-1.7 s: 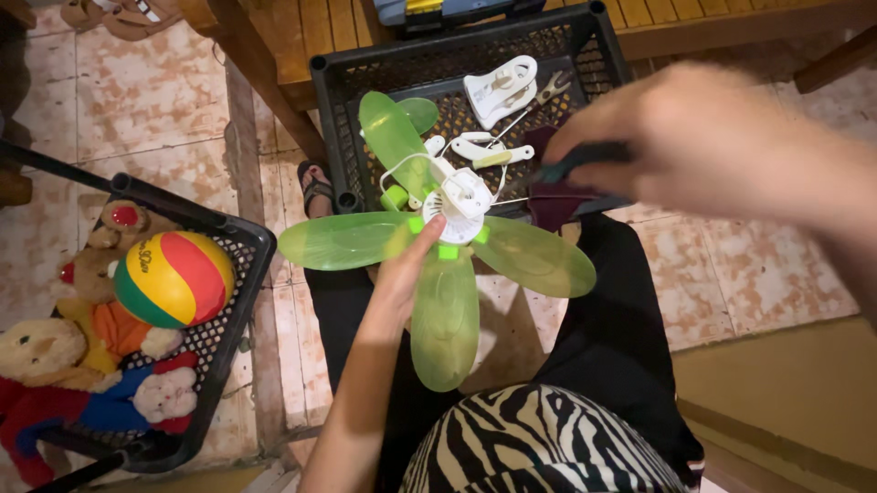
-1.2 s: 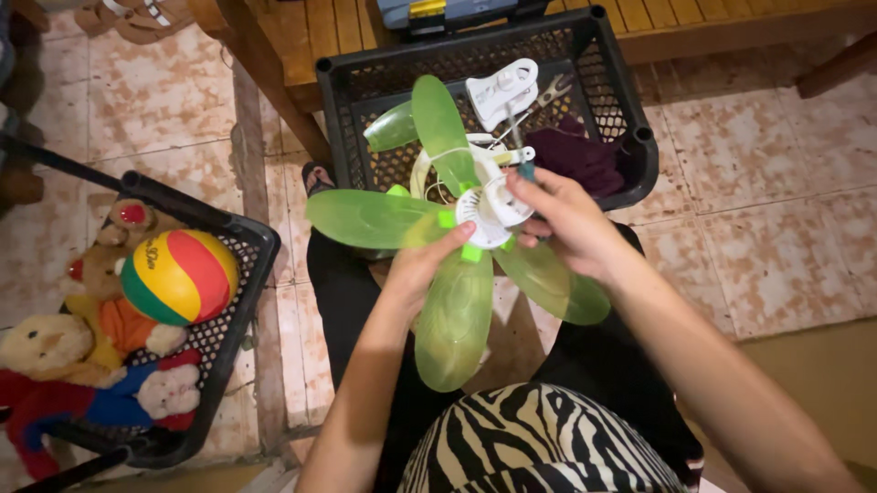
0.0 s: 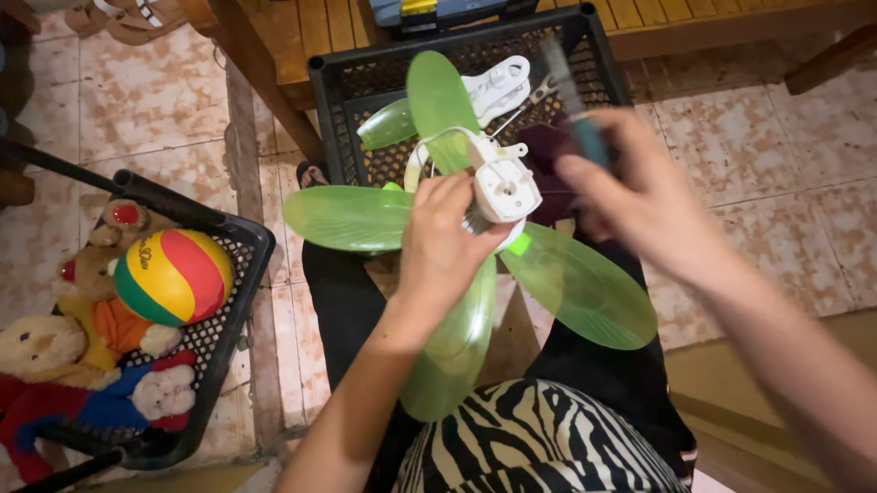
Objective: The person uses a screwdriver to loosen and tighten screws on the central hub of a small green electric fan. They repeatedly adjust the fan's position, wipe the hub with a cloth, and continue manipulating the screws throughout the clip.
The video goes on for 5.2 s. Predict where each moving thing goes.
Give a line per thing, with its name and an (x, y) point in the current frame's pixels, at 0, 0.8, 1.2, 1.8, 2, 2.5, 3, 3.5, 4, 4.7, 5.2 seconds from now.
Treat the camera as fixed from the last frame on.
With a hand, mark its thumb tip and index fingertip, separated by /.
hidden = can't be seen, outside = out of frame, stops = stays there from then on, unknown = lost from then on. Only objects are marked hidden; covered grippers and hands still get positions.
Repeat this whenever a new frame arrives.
small fan with green blades and white hub: (493, 205) (486, 208) (487, 210) (481, 213) (484, 212) (482, 214) (480, 215) (480, 212) (477, 208) stops
teal-handled screwdriver: (581, 123) (595, 200) (592, 203) (575, 216) (579, 213) (571, 222) (571, 225) (565, 224) (563, 226) (563, 228) (552, 231)
left hand: (512, 226)/(485, 184) (487, 236)/(471, 191) (484, 239)/(469, 193) (478, 240)/(465, 194) (482, 244)/(469, 197) (480, 242)/(467, 195) (475, 241)/(464, 197) (475, 242)/(465, 196) (472, 236)/(460, 190) (469, 232)/(461, 185) (464, 232)/(456, 186)
right hand: (567, 167)/(571, 142) (647, 223)/(626, 177) (646, 226)/(617, 180) (610, 252)/(626, 197) (617, 241)/(632, 192) (600, 254)/(631, 219) (602, 254)/(633, 226) (588, 239)/(604, 211) (583, 238)/(610, 224) (571, 244)/(580, 221) (568, 259)/(571, 221)

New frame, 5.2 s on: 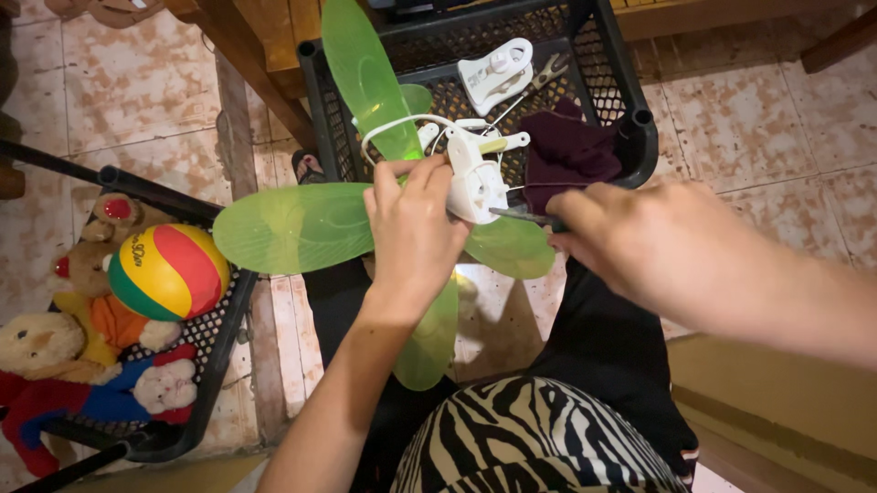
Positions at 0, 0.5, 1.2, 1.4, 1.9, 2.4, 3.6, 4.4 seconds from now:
small fan with green blades and white hub: (467, 196) (465, 193) (451, 181) (450, 181) (453, 180) (451, 183) (508, 220) (524, 240)
teal-handled screwdriver: (551, 220) (547, 218) outside outside outside outside (617, 155) (574, 175)
left hand: (460, 220)/(451, 172) (448, 218)/(447, 167) (465, 201)/(449, 162) (466, 198)/(454, 164) (465, 197)/(450, 165) (464, 196)/(447, 163) (516, 243)/(490, 183) (528, 270)/(530, 216)
right hand: (568, 250)/(571, 210) (544, 217)/(553, 231) (526, 21)/(526, 14) outside outside outside (563, 179)/(556, 165) (551, 208)/(535, 184)

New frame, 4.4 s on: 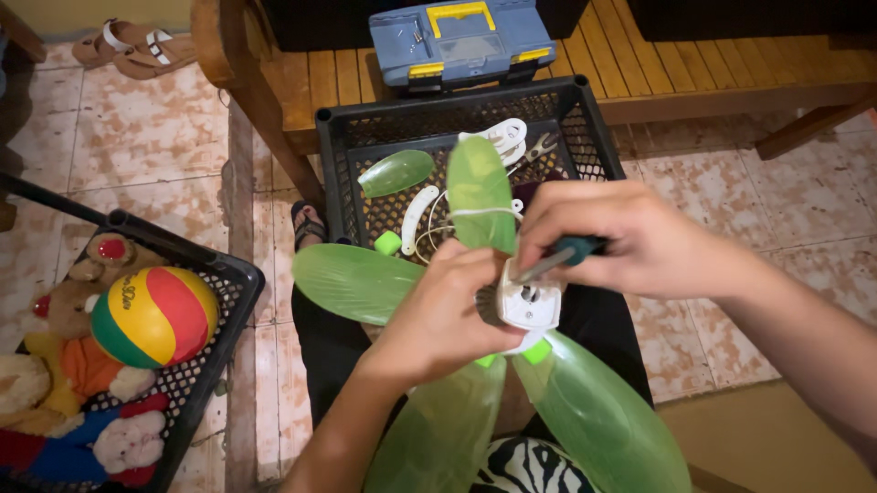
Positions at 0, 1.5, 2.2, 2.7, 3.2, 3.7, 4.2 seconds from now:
small fan with green blades and white hub: (518, 310) (519, 310) (478, 272) (481, 268) stops
teal-handled screwdriver: (562, 256) (542, 269) (595, 190) (567, 245) (559, 247) (541, 256) (543, 245)
left hand: (521, 336)/(523, 287) (519, 338)/(525, 283) (487, 286)/(475, 244) (486, 285)/(472, 244) (486, 283)/(472, 241) (480, 288)/(470, 244) (477, 288)/(466, 248)
right hand: (542, 283)/(528, 262) (557, 293)/(513, 280) (649, 210)/(630, 173) (614, 258)/(604, 221) (598, 264)/(592, 226) (580, 280)/(568, 219) (571, 246)/(573, 192)

